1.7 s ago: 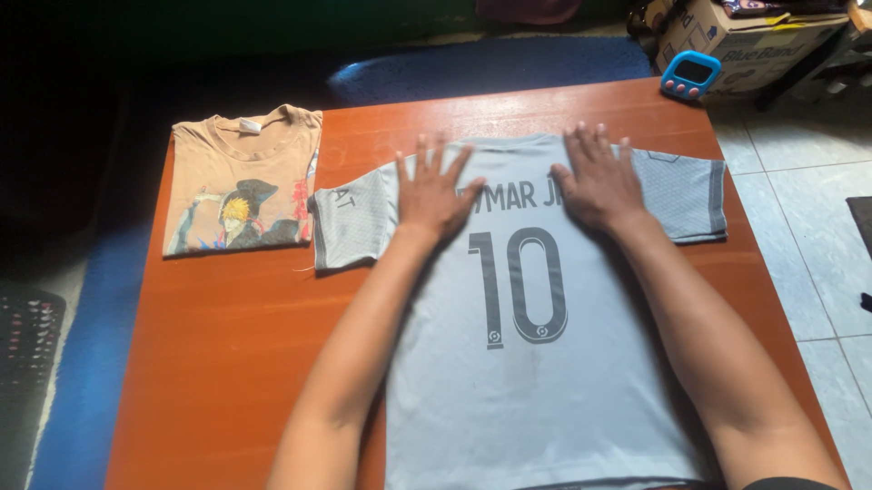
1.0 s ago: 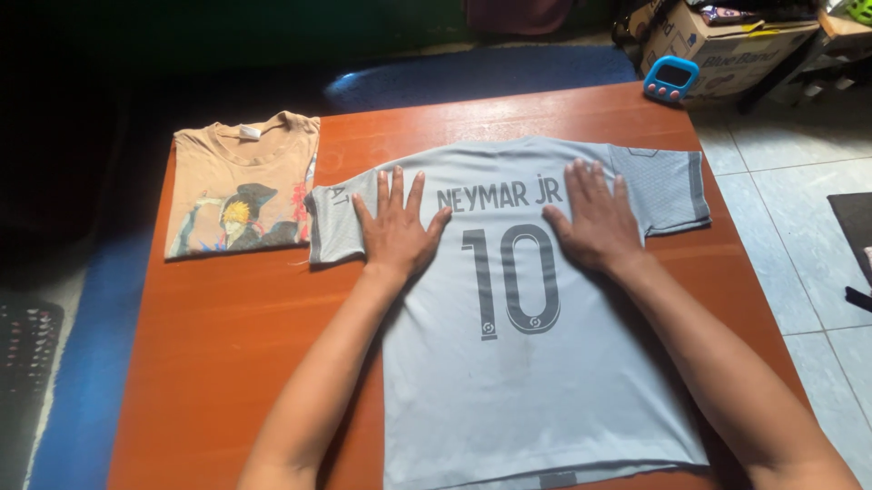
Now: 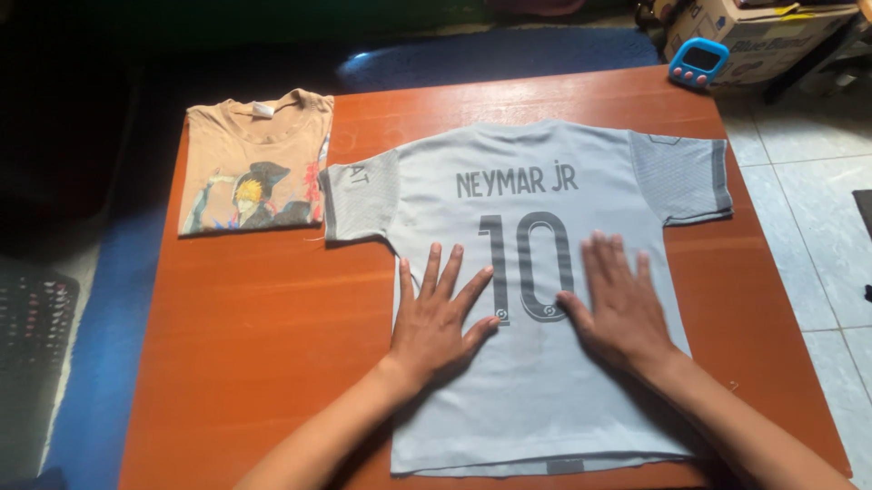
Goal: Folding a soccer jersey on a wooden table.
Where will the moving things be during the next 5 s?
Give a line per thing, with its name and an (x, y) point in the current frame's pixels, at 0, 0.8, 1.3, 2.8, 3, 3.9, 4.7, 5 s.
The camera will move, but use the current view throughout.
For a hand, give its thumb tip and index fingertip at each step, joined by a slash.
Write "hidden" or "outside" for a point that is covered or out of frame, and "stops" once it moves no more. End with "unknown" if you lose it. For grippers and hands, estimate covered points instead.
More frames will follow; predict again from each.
left hand: (493, 318)/(487, 267) (468, 281)/(468, 235) (461, 216)/(458, 171) (423, 180)/(408, 147) (460, 196)/(443, 157) (457, 200)/(437, 160) (426, 191)/(390, 151) (442, 188)/(428, 147)
right hand: (562, 293)/(591, 239) (405, 467)/(403, 398) (421, 489)/(386, 454) (633, 418)/(635, 363) (611, 334)/(620, 284) (567, 168)/(583, 131) (628, 154)/(653, 123) (596, 164)/(614, 123)

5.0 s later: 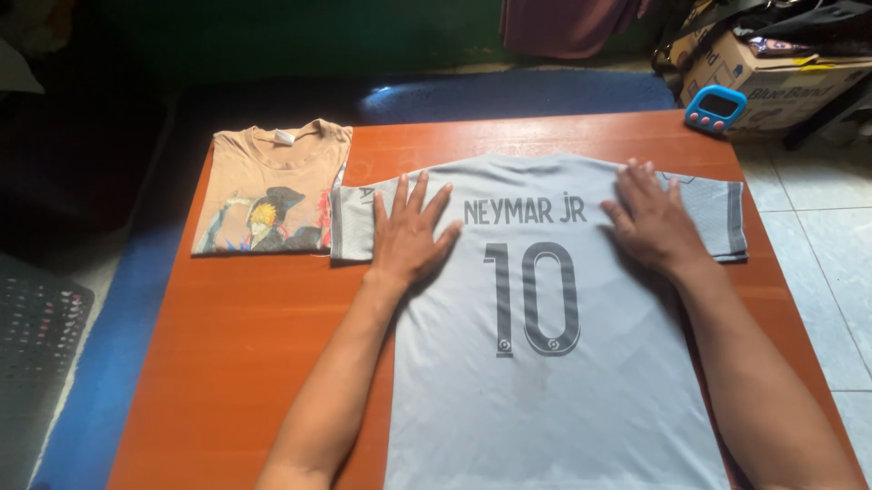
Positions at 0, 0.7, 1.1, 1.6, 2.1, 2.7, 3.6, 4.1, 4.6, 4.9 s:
left hand: (454, 220)/(442, 178) (442, 212)/(419, 176) (440, 209)/(416, 175) (501, 250)/(483, 200) (512, 267)/(498, 216) (485, 242)/(464, 194) (486, 241)/(455, 196) (484, 237)/(461, 193) (508, 269)/(494, 211) (485, 239)/(465, 193)
right hand: (612, 201)/(632, 160) (653, 184)/(688, 154) (657, 184)/(692, 148) (558, 234)/(572, 183) (567, 236)/(579, 189) (585, 222)/(608, 178) (571, 232)/(593, 187) (570, 232)/(585, 187) (549, 253)/(551, 203) (573, 225)/(585, 182)

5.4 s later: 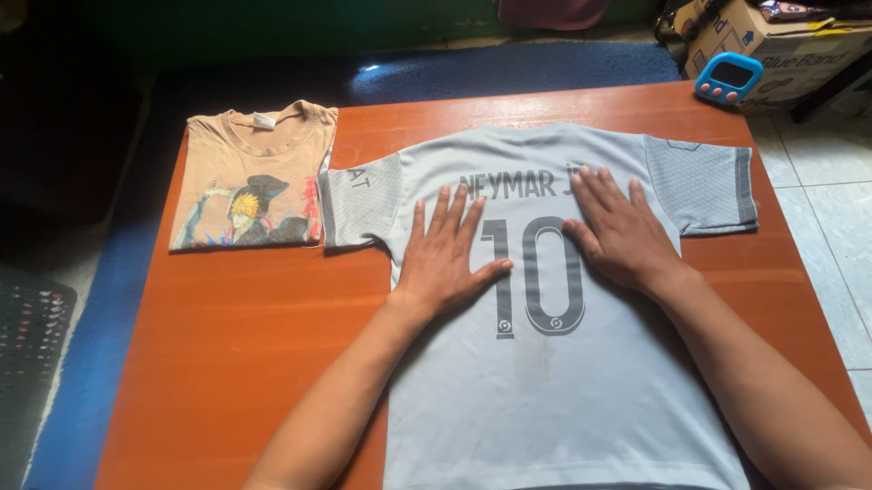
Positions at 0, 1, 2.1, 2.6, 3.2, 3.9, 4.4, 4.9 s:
left hand: (513, 269)/(483, 201) (499, 258)/(474, 190) (491, 257)/(464, 190) (454, 219)/(411, 172) (487, 259)/(467, 189) (447, 207)/(404, 167) (480, 194)/(450, 148) (491, 191)/(460, 145)
right hand: (564, 228)/(573, 180) (559, 239)/(562, 187) (587, 215)/(605, 167) (621, 192)/(659, 153) (584, 217)/(595, 167) (659, 170)/(675, 147) (680, 183)/(700, 151) (649, 188)/(670, 151)

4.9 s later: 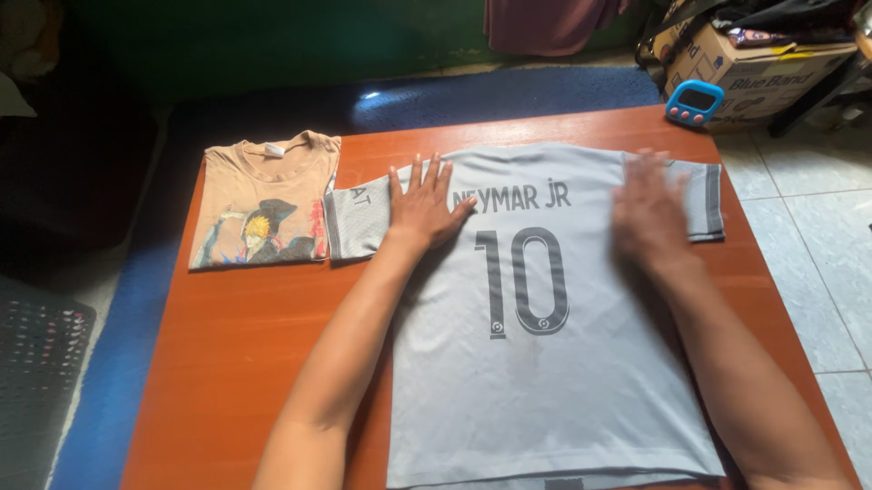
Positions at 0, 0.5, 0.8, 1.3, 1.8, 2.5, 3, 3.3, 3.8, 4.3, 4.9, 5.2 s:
left hand: (477, 198)/(448, 158) (464, 196)/(443, 162) (487, 226)/(463, 189) (470, 279)/(455, 235) (489, 358)/(466, 301) (502, 442)/(461, 380) (460, 462)/(413, 399) (486, 418)/(455, 363) (481, 435)/(445, 373) (489, 376)/(460, 312) (494, 349)/(470, 295) (491, 295)/(461, 247)
right hand: (619, 192)/(637, 159) (566, 186)/(589, 150) (521, 230)/(538, 192) (572, 262)/(595, 222) (554, 349)/(580, 295) (510, 425)/(534, 367) (652, 419)/(699, 379) (545, 412)/(568, 358) (601, 409)/(643, 361) (511, 375)/(520, 315) (560, 351)/(574, 301) (510, 319)/(524, 264)

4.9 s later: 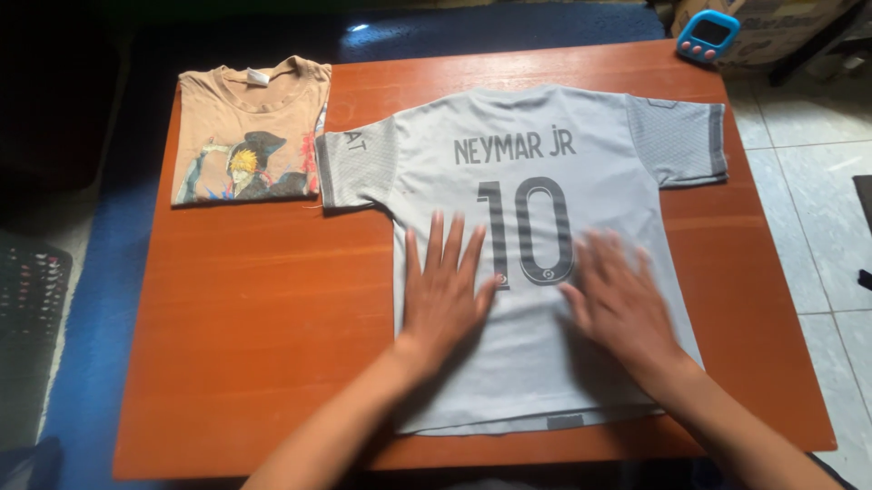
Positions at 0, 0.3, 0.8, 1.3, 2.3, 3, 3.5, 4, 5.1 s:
light gray Neymar Jr soccer jersey: (527, 250) (527, 250) (527, 250) (527, 250) (527, 250) (527, 250) (527, 250) (518, 257) (482, 241)
left hand: (501, 285)/(478, 232) (500, 233)/(470, 183) (470, 228)/(434, 182) (476, 199)/(442, 153) (454, 163)/(415, 127) (497, 139)/(477, 98) (429, 168)/(401, 122) (406, 223)/(380, 175) (445, 209)/(435, 164)
right hand: (566, 289)/(583, 241) (518, 257)/(535, 202) (599, 238)/(635, 193) (562, 208)/(588, 162) (572, 167)/(595, 129) (554, 118)/(579, 80) (660, 134)/(692, 97) (592, 188)/(626, 148) (531, 258)/(572, 197)

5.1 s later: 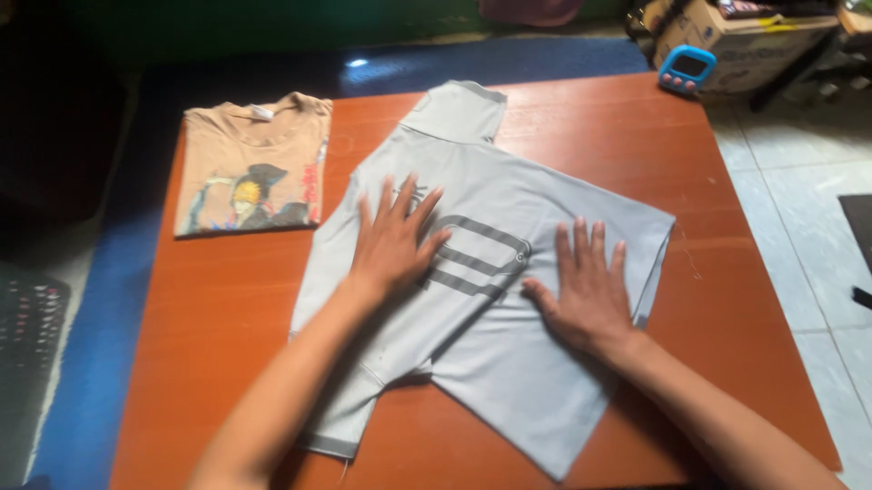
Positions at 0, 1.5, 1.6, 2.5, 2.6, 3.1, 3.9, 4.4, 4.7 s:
light gray Neymar Jr soccer jersey: (480, 265) (499, 241) (502, 242) (507, 247) (507, 247) (501, 291) (512, 317) stops
left hand: (443, 234)/(432, 191) (474, 276)/(463, 224) (478, 298)/(467, 243) (436, 480)/(431, 371) outside/(422, 406) outside (376, 318)/(359, 283) (371, 364)/(346, 314) (368, 369)/(363, 336)
right hand: (527, 280)/(565, 220) (526, 267)/(544, 215) (520, 293)/(539, 236) (639, 395)/(641, 319) (645, 416)/(649, 341) (674, 481)/(676, 406) (677, 341)/(680, 310) (694, 351)/(717, 326) (685, 358)/(715, 332)

